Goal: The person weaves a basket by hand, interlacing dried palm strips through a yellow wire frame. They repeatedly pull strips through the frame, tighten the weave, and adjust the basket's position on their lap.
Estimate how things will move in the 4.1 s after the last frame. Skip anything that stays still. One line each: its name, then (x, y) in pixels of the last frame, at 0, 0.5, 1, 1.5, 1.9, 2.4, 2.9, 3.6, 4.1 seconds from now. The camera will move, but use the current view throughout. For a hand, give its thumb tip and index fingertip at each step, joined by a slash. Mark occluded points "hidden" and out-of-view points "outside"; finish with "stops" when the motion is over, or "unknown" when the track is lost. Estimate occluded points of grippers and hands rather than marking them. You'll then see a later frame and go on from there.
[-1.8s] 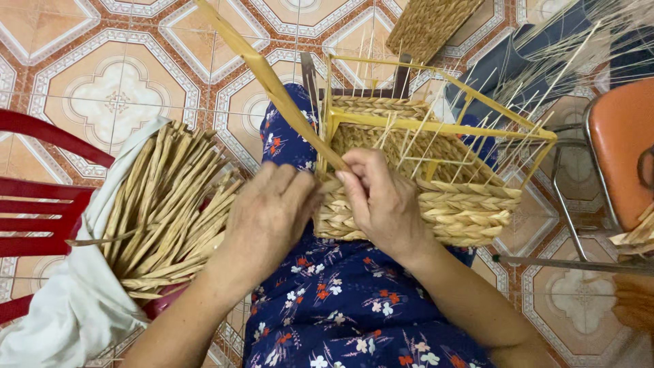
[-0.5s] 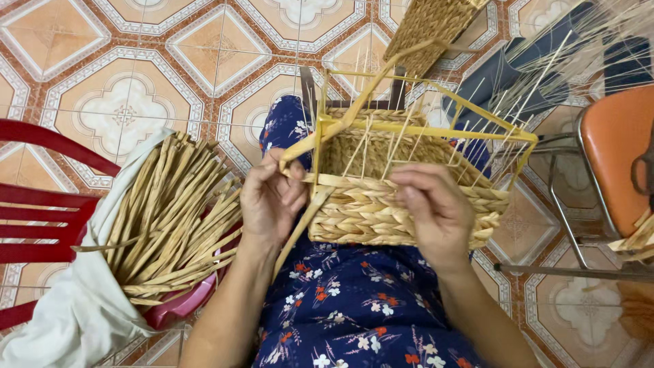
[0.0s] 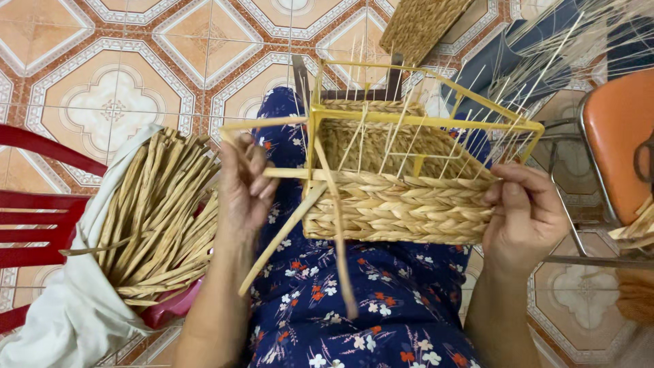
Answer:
woven basket with yellow wire frame: (409, 158) (414, 157) (408, 162) (414, 160) (439, 157) (408, 149) (350, 158) (344, 154) (341, 154)
long tan palm strip: (276, 123) (189, 166) (219, 161) (188, 143) (323, 159) (415, 242) (367, 237) (371, 225) (385, 236)
short pale palm strip: (281, 237) (281, 237) (307, 202) (293, 160) (320, 148) (516, 175) (435, 183) (430, 153) (424, 173)
left hand: (237, 147)/(255, 142) (88, 156)/(134, 147) (309, 220)/(292, 214) (309, 172)/(302, 168) (296, 147)/(307, 136) (245, 94)/(251, 86) (242, 146)/(241, 130) (422, 188)/(427, 182) (446, 183)/(444, 174)
right hand: (511, 180)/(505, 176) (481, 182)/(478, 178) (323, 175)/(323, 165) (319, 170)/(323, 159) (363, 147)/(365, 144) (577, 167)/(595, 168) (467, 175)/(464, 164) (456, 171)/(457, 164) (449, 173)/(443, 165)

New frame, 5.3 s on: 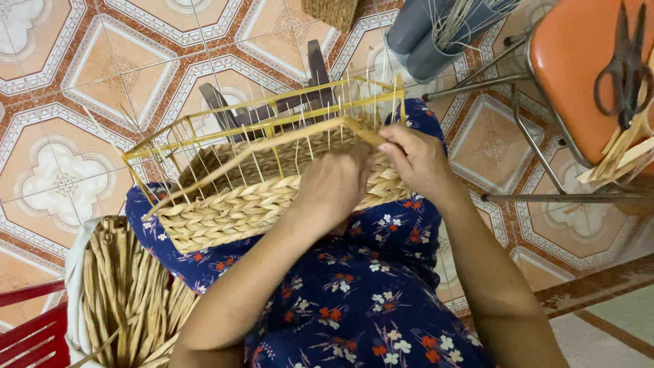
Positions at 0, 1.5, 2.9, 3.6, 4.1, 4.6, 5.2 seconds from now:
woven basket with yellow wire frame: (276, 166) (277, 167) (314, 157) (290, 165) stops
long tan palm strip: (266, 143) (231, 198) (256, 242) stops
greenish-tan palm strip: hidden hidden hidden (6, 181) (233, 217) (234, 209) (229, 215)
left hand: (377, 155)/(370, 149) (361, 157)/(351, 153) (127, 242)/(114, 246) (7, 199)/(13, 184) (368, 165)/(366, 158) (366, 164)/(362, 156) (349, 187)/(356, 153)
right hand: (384, 144)/(384, 136) (375, 146)/(376, 141) (427, 149)/(422, 144) (413, 144)/(408, 134) (384, 151)/(385, 148) (389, 176)/(391, 171) (374, 136)/(377, 135)

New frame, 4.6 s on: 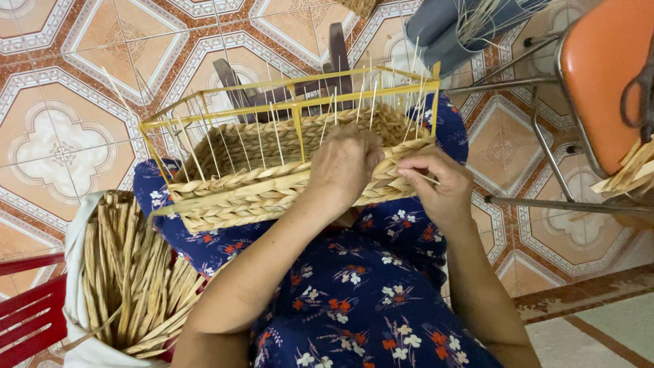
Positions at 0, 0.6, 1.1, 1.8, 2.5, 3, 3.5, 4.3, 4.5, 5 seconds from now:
long tan palm strip: (262, 228) (262, 228) (223, 150) (163, 136) (228, 191) (208, 203) (318, 242) (186, 169) (256, 166) (332, 255)
greenish-tan palm strip: (240, 192) (235, 198) (220, 206) (219, 251) (215, 167) (259, 49) (202, 193) (181, 219) (173, 239) (227, 251)
left hand: (379, 154)/(375, 146) (360, 177)/(371, 143) (361, 155)/(344, 146) (328, 155)/(325, 148) (341, 158)/(342, 147) (355, 137)/(354, 137) (327, 157)/(314, 156) (305, 150)/(293, 144) (339, 153)/(328, 150) (345, 170)/(347, 162)
right hand: (402, 169)/(404, 164) (390, 127)/(393, 125) (369, 146)/(371, 141) (372, 147)/(367, 141) (358, 156)/(358, 141) (371, 140)/(372, 130) (358, 152)/(350, 144) (338, 150)/(338, 141) (347, 142)/(348, 139) (347, 142)/(339, 138)

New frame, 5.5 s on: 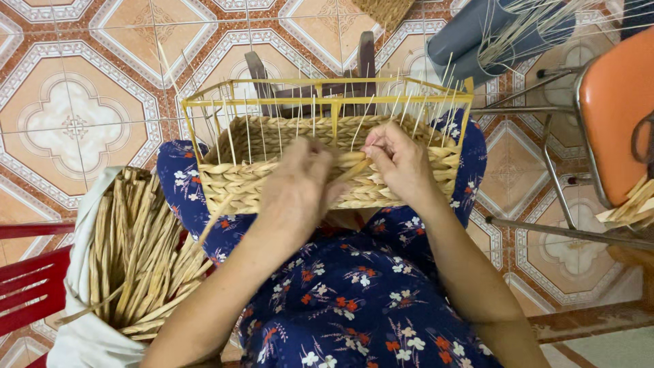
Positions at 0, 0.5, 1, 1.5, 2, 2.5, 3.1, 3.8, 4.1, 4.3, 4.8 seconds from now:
woven basket with yellow wire frame: (329, 145) (328, 146) (330, 147) (328, 146) (327, 146) (334, 146) (334, 147) (335, 146) (351, 142) (361, 147) (360, 139)
long tan palm strip: (215, 220) (218, 195) (294, 140) (283, 228) (326, 162) (342, 71) (351, 116) (253, 192) (253, 192) (253, 192) (242, 187)
greenish-tan palm strip: (231, 230) (207, 220) (215, 222) (236, 269) hidden hidden (287, 208) (287, 221) (287, 221) (287, 221) hidden
left hand: (331, 185)/(326, 159) (332, 159)/(328, 149) (359, 144)/(356, 144) (304, 175)/(291, 170) (319, 169)/(319, 158) (335, 144)/(333, 134) (304, 157)/(304, 147) (183, 170)/(183, 151) (238, 197)/(224, 173) (266, 211)/(235, 181) (343, 199)/(349, 143)
right hand: (368, 147)/(372, 141) (353, 156)/(353, 145) (368, 143)/(363, 134) (353, 148)/(354, 144) (348, 161)/(344, 146) (353, 146)/(358, 133) (345, 148)/(344, 140) (464, 151)/(467, 134) (484, 144)/(481, 129) (489, 142)/(485, 130) (434, 137)/(438, 115)

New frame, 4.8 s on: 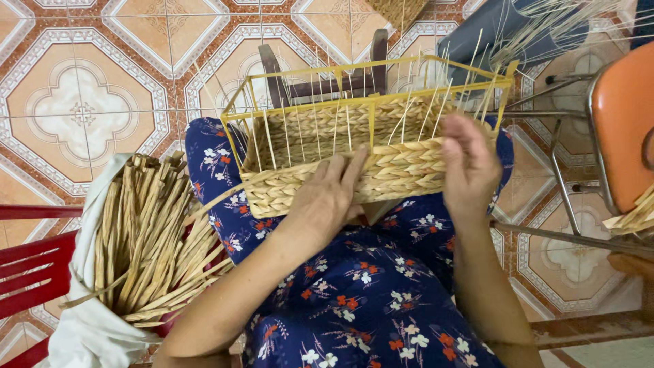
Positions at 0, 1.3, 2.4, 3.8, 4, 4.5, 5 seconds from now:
long tan palm strip: (250, 182) (321, 194) (330, 69) (224, 177) (219, 229) (297, 190) (203, 193)
greenish-tan palm strip: hidden (216, 208) (214, 230) (259, 161) (281, 209) (277, 173) (284, 175)
left hand: (350, 197)/(360, 142) (298, 175)/(295, 169) (336, 171)/(334, 162) (310, 145)/(316, 136) (318, 160)/(322, 159) (273, 183)/(260, 163) (290, 186)/(291, 167)
right hand: (444, 139)/(449, 118) (357, 154)/(353, 149) (343, 149)/(340, 144) (335, 151)/(335, 145) (334, 145)/(328, 139) (322, 153)/(321, 150) (326, 152)/(324, 147)

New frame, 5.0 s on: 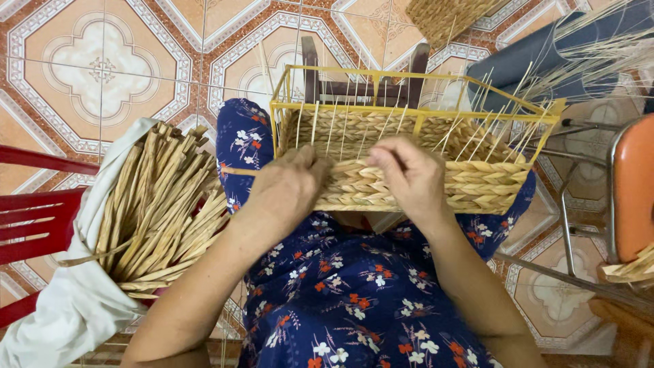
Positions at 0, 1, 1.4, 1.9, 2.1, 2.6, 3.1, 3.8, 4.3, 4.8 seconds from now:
long tan palm strip: (243, 172) (271, 162) (302, 164) (286, 157) (286, 157) (286, 157) (255, 154) stops
greenish-tan palm strip: (320, 168) (331, 174) (311, 188) (288, 202) (288, 202) (288, 202) (330, 175) (338, 178) (340, 178) (338, 166)
golden palm strip: hidden hidden hidden hidden hidden outside (233, 183) (239, 179) (239, 181) (229, 182)
left hand: (325, 180)/(330, 162) (322, 171)/(318, 142) (273, 167)/(277, 163) (196, 162)/(187, 163) (191, 152)/(181, 155) (94, 83)/(71, 50) (334, 166)/(333, 152) (339, 167)/(336, 155) (340, 169)/(339, 153) (319, 180)/(328, 155)
right hand: (368, 153)/(366, 148) (344, 155)/(340, 151) (346, 153)/(345, 143) (391, 162)/(384, 153) (399, 161)/(391, 153) (374, 159)/(367, 147) (352, 154)/(353, 150) (356, 173)/(358, 168) (349, 155)/(352, 153) (350, 147)/(349, 143)

